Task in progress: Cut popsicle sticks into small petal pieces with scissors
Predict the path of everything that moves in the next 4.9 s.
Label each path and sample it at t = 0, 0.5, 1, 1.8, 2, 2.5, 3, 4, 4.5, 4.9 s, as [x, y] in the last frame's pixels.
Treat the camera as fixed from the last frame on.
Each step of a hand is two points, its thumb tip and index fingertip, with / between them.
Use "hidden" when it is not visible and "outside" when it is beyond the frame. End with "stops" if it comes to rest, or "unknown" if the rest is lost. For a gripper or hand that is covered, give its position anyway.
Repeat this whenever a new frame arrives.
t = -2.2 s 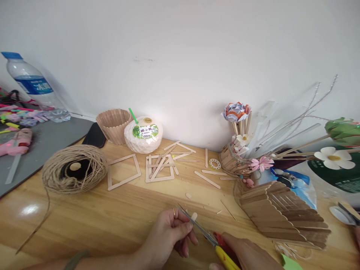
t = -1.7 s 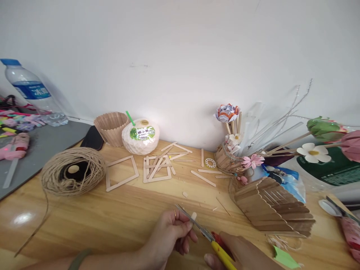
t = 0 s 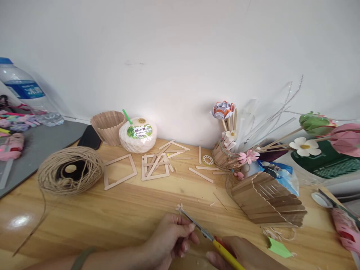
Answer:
scissors with yellow and red handles: [211, 238] [236, 210] [221, 183] [230, 187] [230, 187] [230, 187] [231, 189] [230, 214] stops
short popsicle stick: [191, 227] hidden hidden hidden hidden hidden [187, 176] [219, 199] [220, 201] [220, 202]
left hand: [200, 222]/[192, 232] [168, 166]/[173, 171] [169, 157]/[172, 159] [175, 187]/[176, 192] [172, 184]/[174, 189] [174, 183]/[178, 189] [192, 179]/[189, 175] [228, 196]/[215, 194] [230, 198]/[213, 196] [231, 199]/[214, 198]
right hand: [203, 261]/[216, 269] [231, 217]/[237, 235] [221, 188]/[220, 203] [228, 190]/[226, 207] [228, 190]/[226, 208] [228, 191]/[227, 210] [229, 194]/[226, 211] [236, 235]/[213, 225] [232, 235]/[213, 223] [231, 237]/[215, 227]

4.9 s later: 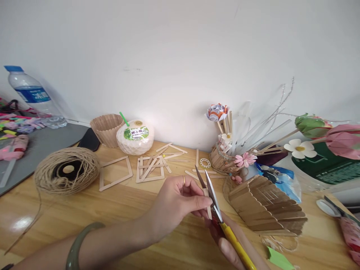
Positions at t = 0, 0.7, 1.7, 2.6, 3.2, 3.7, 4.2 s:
short popsicle stick: [208, 203] [203, 204] [197, 198] [201, 190] [202, 192] [202, 192] [201, 189]
left hand: [218, 201]/[202, 199] [216, 207]/[202, 203] [206, 199]/[201, 199] [204, 190]/[201, 190] [206, 193]/[203, 193] [205, 193]/[201, 192] [208, 192]/[196, 185]
right hand: [218, 241]/[206, 231] [226, 243]/[220, 238] [218, 240]/[228, 240] [229, 238]/[206, 225] [229, 238]/[208, 229] [227, 247]/[209, 225] [227, 247]/[213, 230]

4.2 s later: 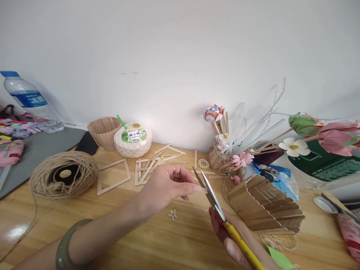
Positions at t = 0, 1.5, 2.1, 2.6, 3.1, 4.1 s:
short popsicle stick: [199, 189] [198, 184] [201, 197] [203, 199] [202, 200] [200, 201]
left hand: [205, 192]/[193, 185] [201, 184]/[194, 182] [207, 198]/[199, 195] [213, 197]/[198, 197] [211, 196]/[198, 197] [208, 199]/[199, 200]

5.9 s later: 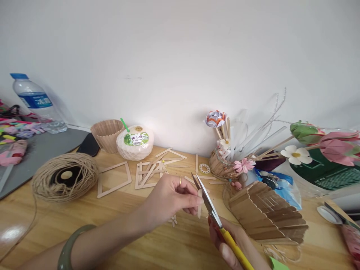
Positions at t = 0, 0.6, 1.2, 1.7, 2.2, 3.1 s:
short popsicle stick: [200, 203] [194, 200] [196, 191] stops
left hand: [210, 203]/[200, 204] [201, 199]/[200, 199] [199, 192]/[201, 194] [200, 192]/[202, 195] [199, 192]/[200, 195] [196, 191]/[199, 194]
right hand: [219, 247]/[218, 246] [220, 249]/[227, 247] [226, 248]/[223, 248] [226, 248]/[225, 250] [225, 249]/[224, 249] [222, 252]/[228, 250]

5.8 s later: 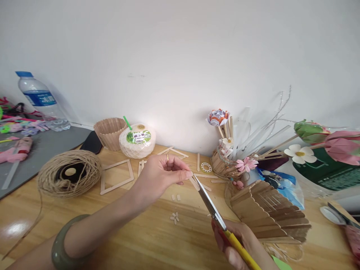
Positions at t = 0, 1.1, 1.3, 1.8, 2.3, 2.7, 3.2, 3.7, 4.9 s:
scissors with yellow and red handles: [223, 226] [226, 216] [223, 219] [215, 223] [205, 227] [202, 227] [202, 229] [203, 230] [202, 233]
short popsicle stick: [192, 181] [196, 174] [199, 182] [193, 201] [182, 208] [181, 208] [180, 210] [180, 211] [182, 217]
left hand: [194, 173]/[189, 173] [194, 171]/[185, 171] [201, 180]/[190, 182] [198, 207]/[194, 204] [187, 213]/[184, 210] [187, 214]/[183, 212] [185, 214]/[183, 212] [185, 217]/[183, 212] [189, 226]/[184, 220]
right hand: [226, 253]/[230, 254] [229, 238]/[220, 243] [217, 241]/[214, 232] [204, 242]/[216, 236] [200, 248]/[211, 243] [196, 245]/[205, 237] [196, 248]/[207, 243] [198, 247]/[208, 242] [197, 249]/[204, 239]

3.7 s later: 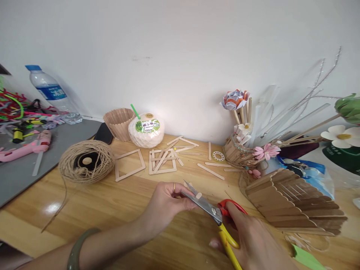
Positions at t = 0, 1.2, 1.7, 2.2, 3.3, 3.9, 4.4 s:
scissors with yellow and red handles: [218, 218] [218, 220] [217, 219] [217, 220] [215, 220] [253, 205] [263, 202]
left hand: [201, 205]/[198, 200] [206, 214]/[200, 208] [204, 217]/[199, 208] [203, 215]/[199, 208] [203, 221]/[198, 213] [184, 185]/[186, 177] [182, 162]/[187, 162]
right hand: [213, 234]/[224, 230] [213, 235]/[220, 226] [212, 238]/[217, 224] [211, 237]/[218, 229] [211, 237]/[220, 231] [239, 217]/[241, 213] [252, 217]/[242, 210]

